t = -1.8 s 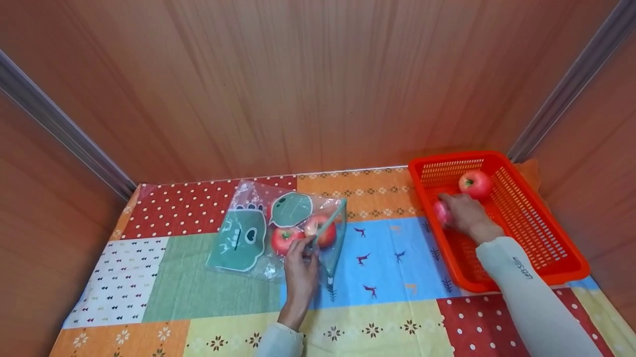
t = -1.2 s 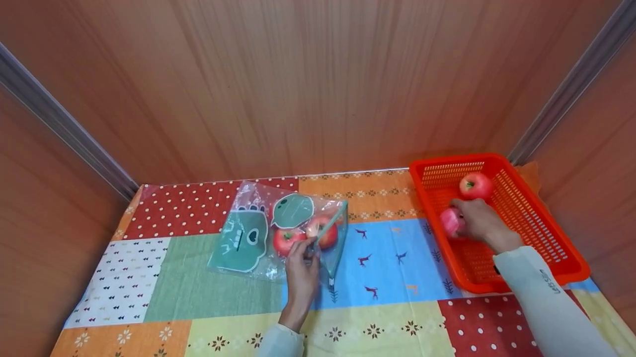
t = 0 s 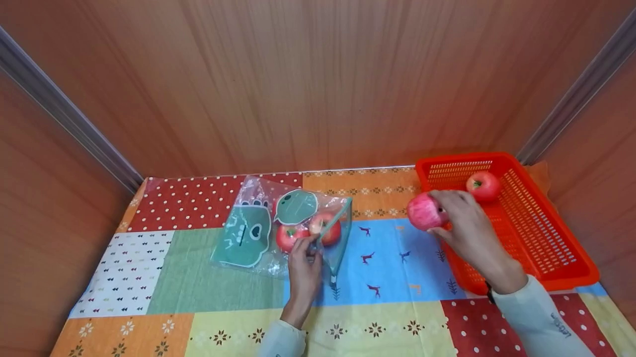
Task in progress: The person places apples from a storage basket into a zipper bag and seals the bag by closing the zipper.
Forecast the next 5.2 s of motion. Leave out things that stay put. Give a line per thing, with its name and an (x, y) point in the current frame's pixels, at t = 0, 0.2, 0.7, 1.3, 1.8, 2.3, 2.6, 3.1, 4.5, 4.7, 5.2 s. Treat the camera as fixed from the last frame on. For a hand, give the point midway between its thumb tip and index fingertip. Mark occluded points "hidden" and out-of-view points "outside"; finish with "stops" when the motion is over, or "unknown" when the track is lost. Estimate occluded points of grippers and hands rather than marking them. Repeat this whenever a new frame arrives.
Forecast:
pinkish-red apple: (425, 211) (412, 218) (391, 229) (368, 241) (357, 243) (351, 243) (350, 242) (342, 240) (332, 240) stops
right hand: (424, 213) (410, 219) (388, 232) (365, 243) (353, 245) (347, 243) (345, 242) (336, 239) (322, 236) (324, 236) (334, 237)

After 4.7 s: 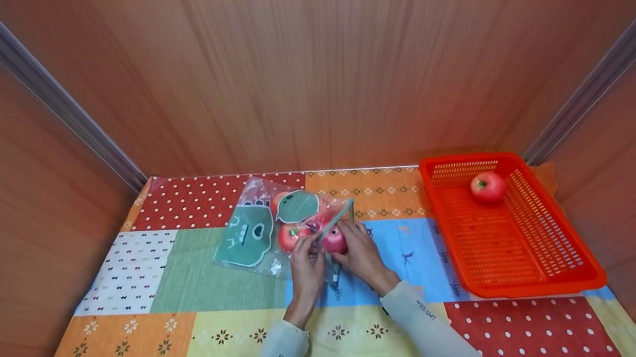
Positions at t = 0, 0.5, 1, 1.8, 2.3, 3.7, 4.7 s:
right hand: (327, 236) (337, 237) (368, 227) (407, 215) (430, 208) (468, 196) (477, 192)

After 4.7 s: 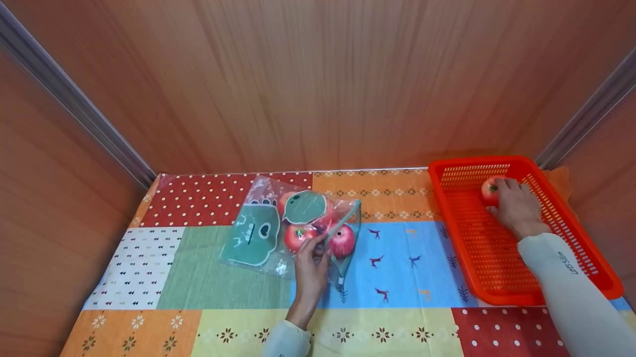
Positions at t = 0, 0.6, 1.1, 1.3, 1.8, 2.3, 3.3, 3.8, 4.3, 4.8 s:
red-orange apple with green stem: (496, 191) (499, 191) (497, 192) (494, 195) (490, 200) (487, 205) hidden hidden hidden (474, 229)

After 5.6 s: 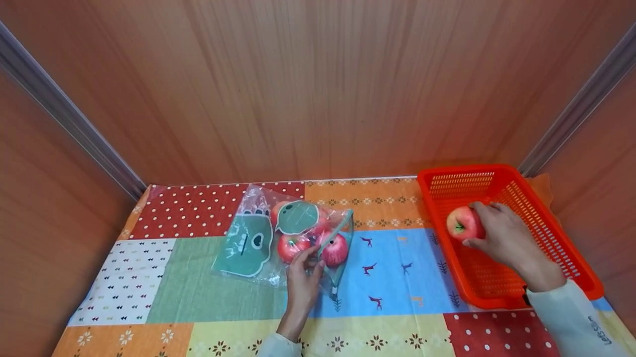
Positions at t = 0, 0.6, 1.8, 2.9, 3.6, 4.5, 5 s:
red-orange apple with green stem: (464, 224) (448, 222) (381, 252) (358, 255) (344, 253) (331, 254) (327, 254)
right hand: (461, 228) (447, 227) (379, 259) (354, 259) (341, 258) (325, 255) (319, 251)

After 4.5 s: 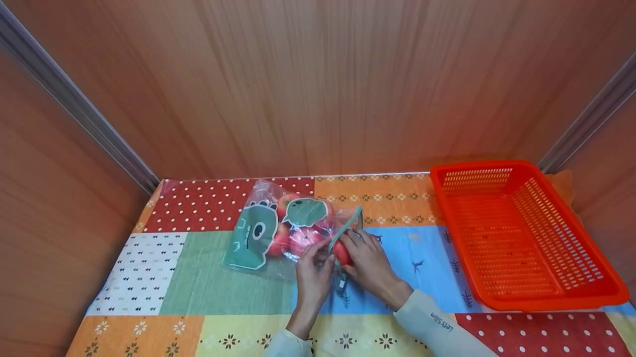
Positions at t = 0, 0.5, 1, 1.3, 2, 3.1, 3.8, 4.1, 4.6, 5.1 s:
red-orange apple with green stem: (341, 251) (336, 250) (324, 245) stops
right hand: (334, 251) (328, 247) (327, 247) (324, 246) (345, 239) (356, 214) stops

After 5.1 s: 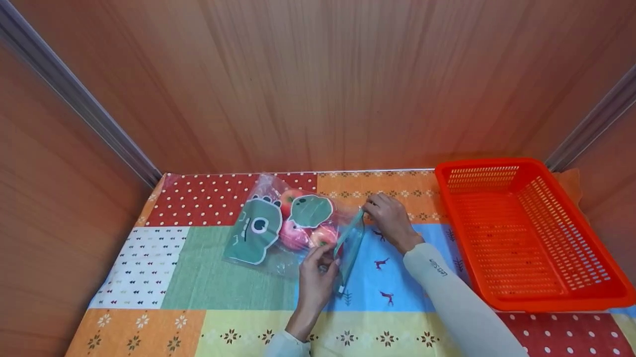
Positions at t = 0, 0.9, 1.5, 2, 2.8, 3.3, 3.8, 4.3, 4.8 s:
clear zipper bag with green dinosaur print: (295, 229) (295, 229) (294, 229) (294, 229) (295, 229) (296, 230) (299, 229) (304, 228) (312, 226)
left hand: (334, 253) (332, 284) (326, 288) (325, 288) (324, 292) (321, 284) (313, 275) (305, 263) (298, 255)
right hand: (356, 211) (357, 209) (357, 209) (356, 210) (357, 210) (363, 208) (368, 211) (376, 209) (387, 209)

